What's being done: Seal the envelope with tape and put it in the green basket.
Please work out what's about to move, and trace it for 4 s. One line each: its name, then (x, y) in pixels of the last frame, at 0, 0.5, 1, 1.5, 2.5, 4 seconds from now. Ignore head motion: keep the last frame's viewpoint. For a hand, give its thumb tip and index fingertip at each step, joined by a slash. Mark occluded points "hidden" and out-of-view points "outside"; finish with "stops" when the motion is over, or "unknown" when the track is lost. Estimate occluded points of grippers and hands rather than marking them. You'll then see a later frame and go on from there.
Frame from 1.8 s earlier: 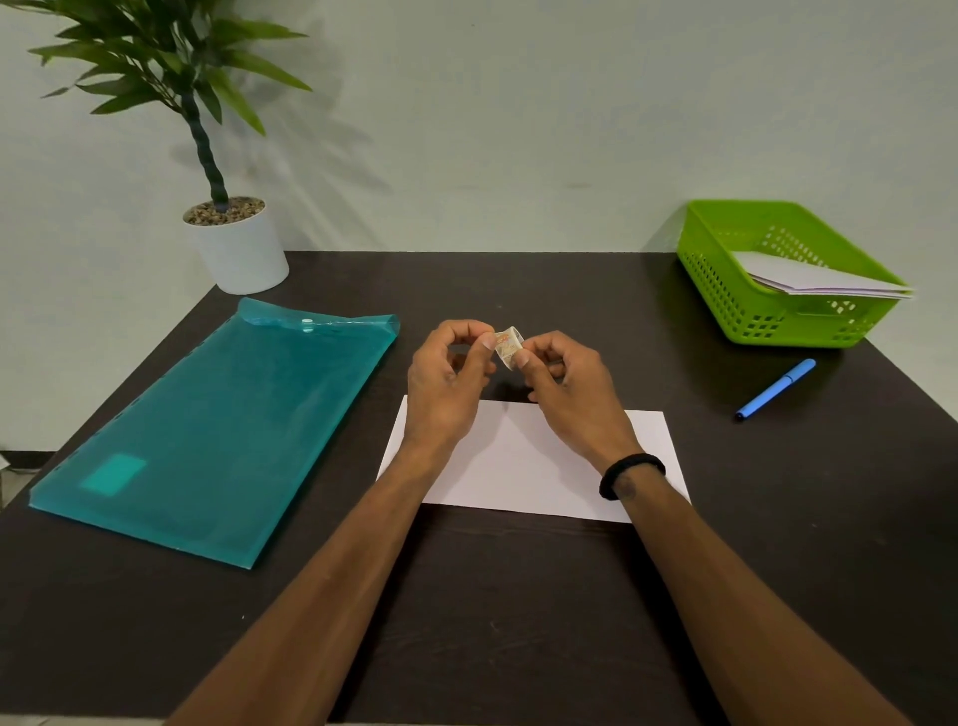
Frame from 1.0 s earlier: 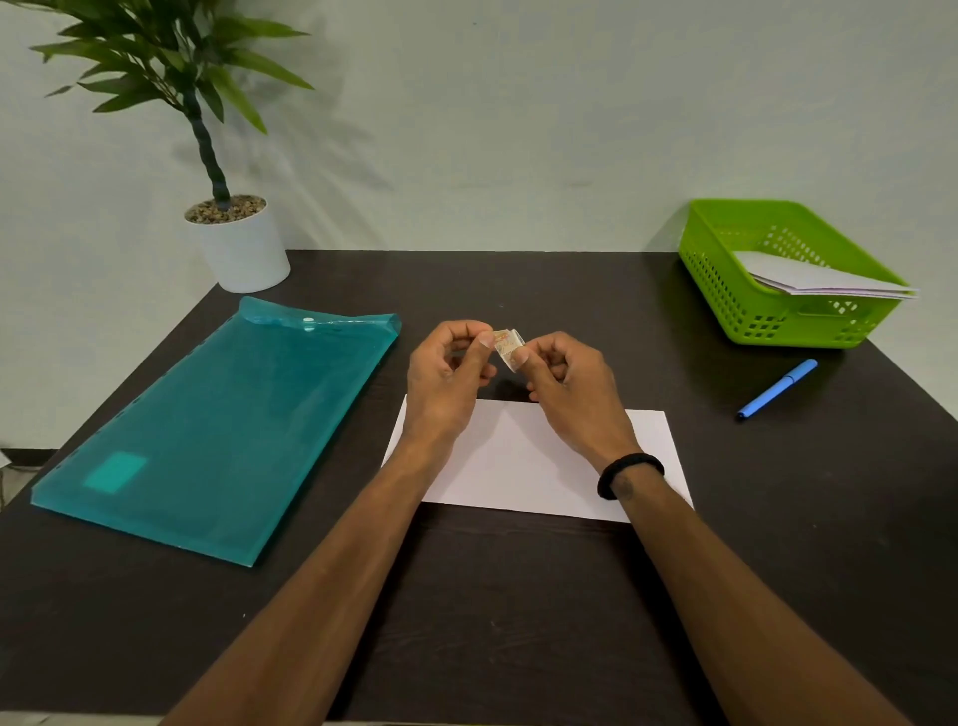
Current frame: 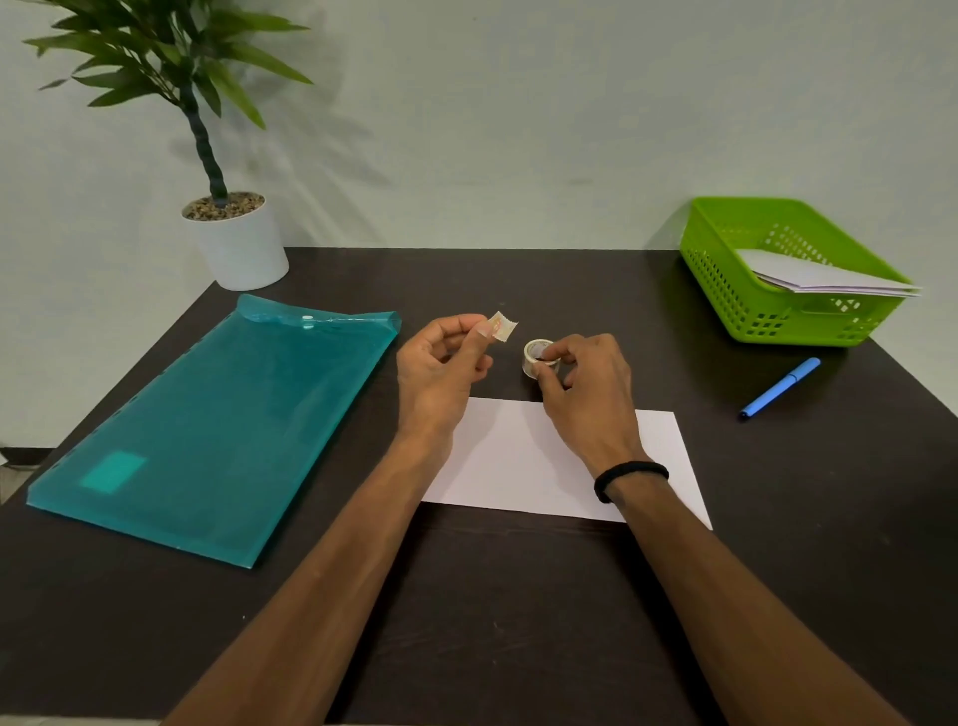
small piece of patterned tape: (501, 326) (530, 327) (539, 332) (524, 353) (536, 345) (539, 348)
left hand: (485, 320)/(478, 311) (516, 339)/(512, 320) (521, 336)/(516, 328) (514, 336)/(502, 318) (523, 347)/(506, 330) (528, 356)/(523, 330)
right hand: (536, 363)/(547, 355) (543, 332)/(564, 321) (554, 337)/(566, 327) (531, 346)/(543, 336) (542, 343)/(557, 336) (539, 360)/(552, 332)

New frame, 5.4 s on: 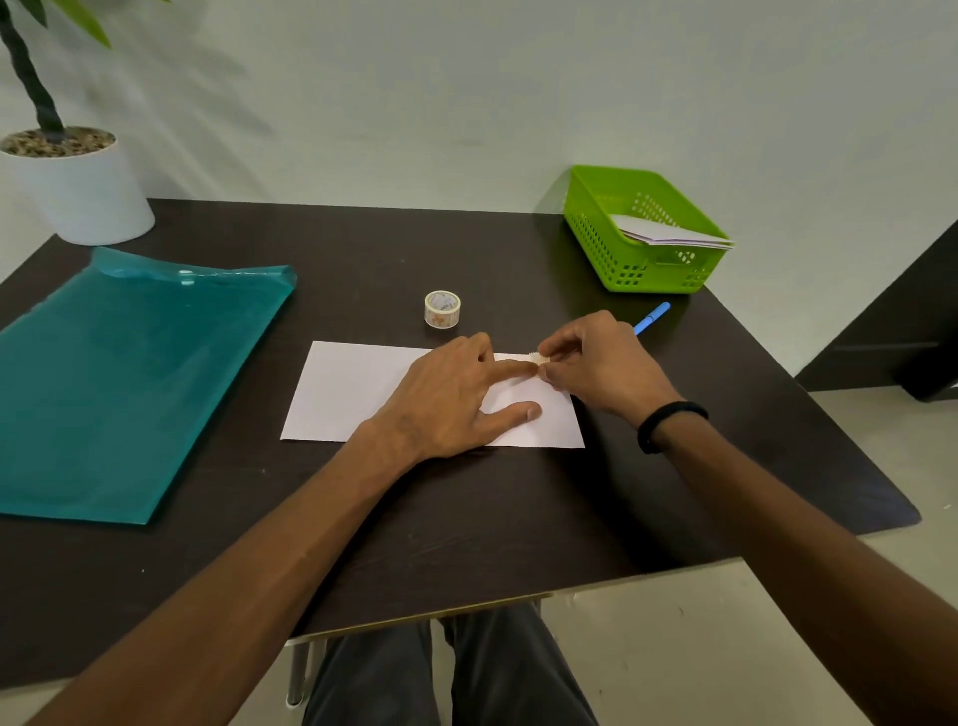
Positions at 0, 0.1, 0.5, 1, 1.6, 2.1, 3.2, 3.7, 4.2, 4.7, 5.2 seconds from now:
left hand: (536, 399)/(535, 358) (535, 399)/(534, 360) (538, 393)/(536, 357) (535, 393)/(529, 351) (535, 392)/(529, 350) (535, 390)/(533, 342) (538, 387)/(535, 346) (540, 384)/(536, 345) (540, 384)/(531, 336) (526, 390)/(511, 342) (522, 393)/(508, 349)
right hand: (547, 366)/(543, 351) (547, 366)/(544, 350) (544, 364)/(542, 351) (548, 366)/(541, 355) (558, 362)/(549, 350) (556, 350)/(552, 337) (548, 357)/(545, 348) (561, 357)/(553, 353) (570, 357)/(551, 348) (580, 365)/(554, 357) (572, 365)/(557, 349)

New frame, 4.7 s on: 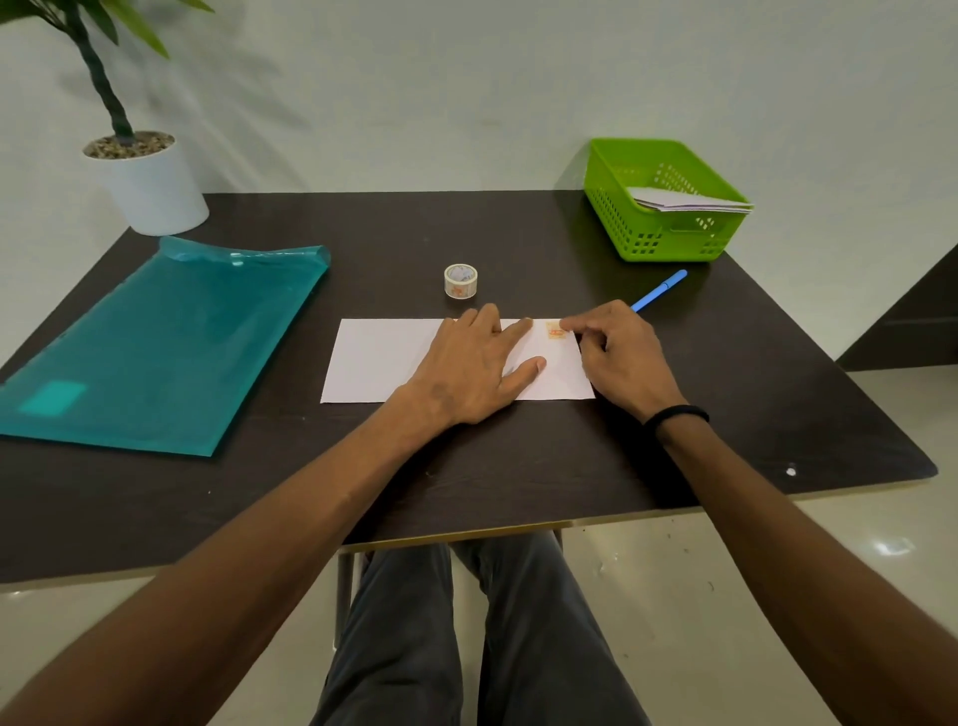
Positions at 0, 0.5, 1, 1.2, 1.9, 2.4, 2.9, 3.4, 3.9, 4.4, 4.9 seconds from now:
small piece of patterned tape: (555, 329) (555, 329) (555, 329) (553, 328) (542, 246) (515, 129) (588, 71) (643, 177) hidden hidden hidden
white envelope: (460, 359) (460, 359) (460, 360) (458, 361) (466, 338) (518, 246) (644, 180) (700, 206) (684, 190) stops
left hand: (536, 351)/(524, 309) (532, 354)/(521, 315) (443, 385)/(427, 314) (438, 386)/(428, 316) (435, 298)/(426, 314) (476, 227)/(476, 248) (631, 270)/(598, 205) (682, 225)/(659, 201) (666, 200)/(661, 199) (653, 205)/(642, 195) (490, 280)/(462, 239)
right hand: (589, 328)/(566, 323) (582, 329)/(569, 315) (591, 325)/(578, 317) (593, 327)/(577, 321) (612, 322)/(598, 313) (561, 317)/(567, 322) (716, 271)/(721, 247) (772, 228)/(775, 207) (753, 211)/(754, 210) (740, 202)/(736, 205) (606, 307)/(624, 311)

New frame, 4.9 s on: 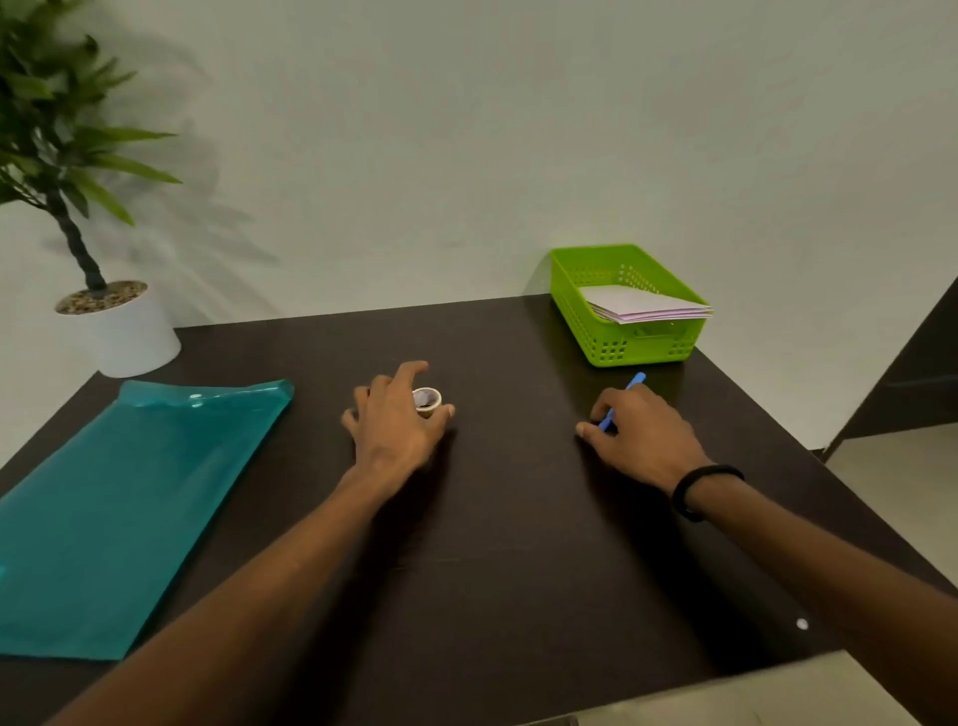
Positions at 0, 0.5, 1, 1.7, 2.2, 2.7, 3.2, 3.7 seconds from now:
small patterned tape roll: (427, 403) (481, 372) (516, 316) (505, 312) stops
blue pen: (620, 403) (530, 362) (526, 314) stops
teal plastic folder: (117, 506) (117, 506) (117, 506) (117, 506) (117, 506) (308, 532) (307, 544) (309, 541)
left hand: (452, 405)/(422, 364) (496, 380)/(470, 342) (529, 317)/(514, 306) (505, 351)/(496, 331) (163, 453)/(122, 439) (295, 478)/(266, 471) (288, 450)/(285, 423) (287, 459)/(277, 423)
right hand: (575, 424)/(595, 427) (549, 381)/(555, 383) (536, 331)/(540, 328) (526, 346)/(536, 341) (430, 418)/(435, 410) (318, 458)/(313, 416) (331, 447)/(322, 428) (293, 489)/(309, 435)

